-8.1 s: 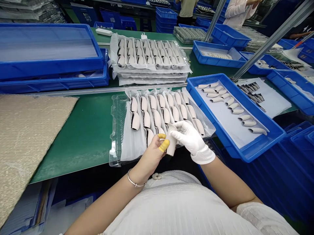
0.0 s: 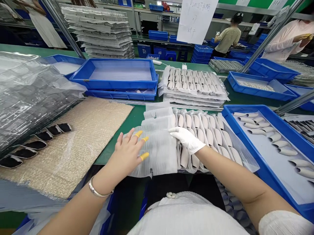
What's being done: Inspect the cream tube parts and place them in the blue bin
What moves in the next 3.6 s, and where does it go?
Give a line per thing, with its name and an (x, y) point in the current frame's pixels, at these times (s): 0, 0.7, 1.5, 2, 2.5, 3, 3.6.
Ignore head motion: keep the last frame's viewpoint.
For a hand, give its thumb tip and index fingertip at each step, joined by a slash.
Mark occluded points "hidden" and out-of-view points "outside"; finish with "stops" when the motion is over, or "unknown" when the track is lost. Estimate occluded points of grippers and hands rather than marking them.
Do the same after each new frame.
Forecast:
white foam sheet: (156, 142) (153, 144) (137, 129) (146, 130) (174, 145) stops
left hand: (143, 150)/(144, 139) (124, 150)/(117, 142) (126, 132)/(134, 120) (123, 141)/(132, 133) (164, 185)/(168, 187) (154, 171)/(162, 162) (157, 172)/(162, 162)
right hand: (171, 135)/(169, 133) (173, 141)/(171, 139) (184, 114)/(180, 114) (171, 115)/(161, 119) (184, 129)/(184, 122) (166, 107)/(166, 107) (177, 116)/(169, 115)

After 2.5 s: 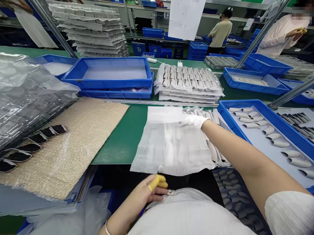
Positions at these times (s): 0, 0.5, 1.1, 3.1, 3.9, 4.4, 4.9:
white foam sheet: (171, 142) (172, 142) (173, 143) (166, 138) (177, 141) (174, 142) (165, 137)
left hand: (161, 181)/(164, 182) (151, 168)/(158, 158) (154, 169)/(158, 159) (160, 179)/(161, 172) (182, 162)/(184, 154) (181, 167)/(180, 157) (193, 158)/(185, 138)
right hand: (179, 126)/(180, 118) (161, 104)/(162, 105) (172, 113)/(164, 113) (289, 106)/(284, 108) unknown

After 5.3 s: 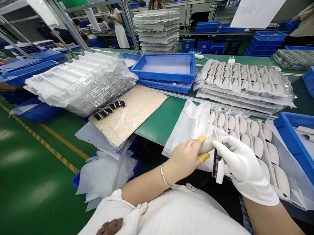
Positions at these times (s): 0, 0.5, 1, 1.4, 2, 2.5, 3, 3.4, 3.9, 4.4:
cream tube part: (208, 144) (203, 149) (216, 164) (216, 167) (211, 154) (210, 147) (210, 152) (208, 147) (218, 159) (220, 160)
left hand: (209, 157)/(202, 141) (209, 147)/(209, 149) (220, 159)/(219, 165) (226, 170)/(220, 170) (221, 157)/(214, 157) (216, 156)/(213, 153) (203, 144)/(214, 158) (200, 140)/(212, 155) (214, 153)/(217, 158) (220, 156)/(215, 159)
right hand: (212, 141)/(215, 148) (231, 148)/(226, 144) (221, 160)/(218, 153) (222, 163)/(217, 159) (202, 169)/(207, 138) (204, 153)/(206, 134) (201, 163)/(206, 135) (204, 166)/(209, 137) (231, 135)/(230, 130) (227, 142)/(225, 150)

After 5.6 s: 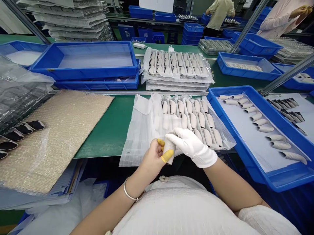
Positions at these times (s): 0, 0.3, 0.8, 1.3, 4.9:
cream tube part: (169, 149) (170, 143) (167, 142) (169, 146) (147, 143)
left hand: (173, 148)/(165, 147) (164, 142)/(175, 149) (161, 142)/(171, 144) (162, 143)/(171, 148) (143, 165)/(147, 157)
right hand: (166, 135)/(175, 142) (175, 125)/(173, 133) (166, 142)/(168, 123) (173, 127)/(170, 132) unknown

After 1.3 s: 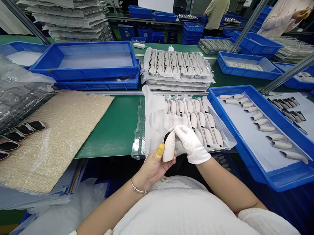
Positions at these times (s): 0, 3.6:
cream tube part: (169, 146) (148, 143)
left hand: (163, 143)/(172, 148) (143, 164)/(147, 157)

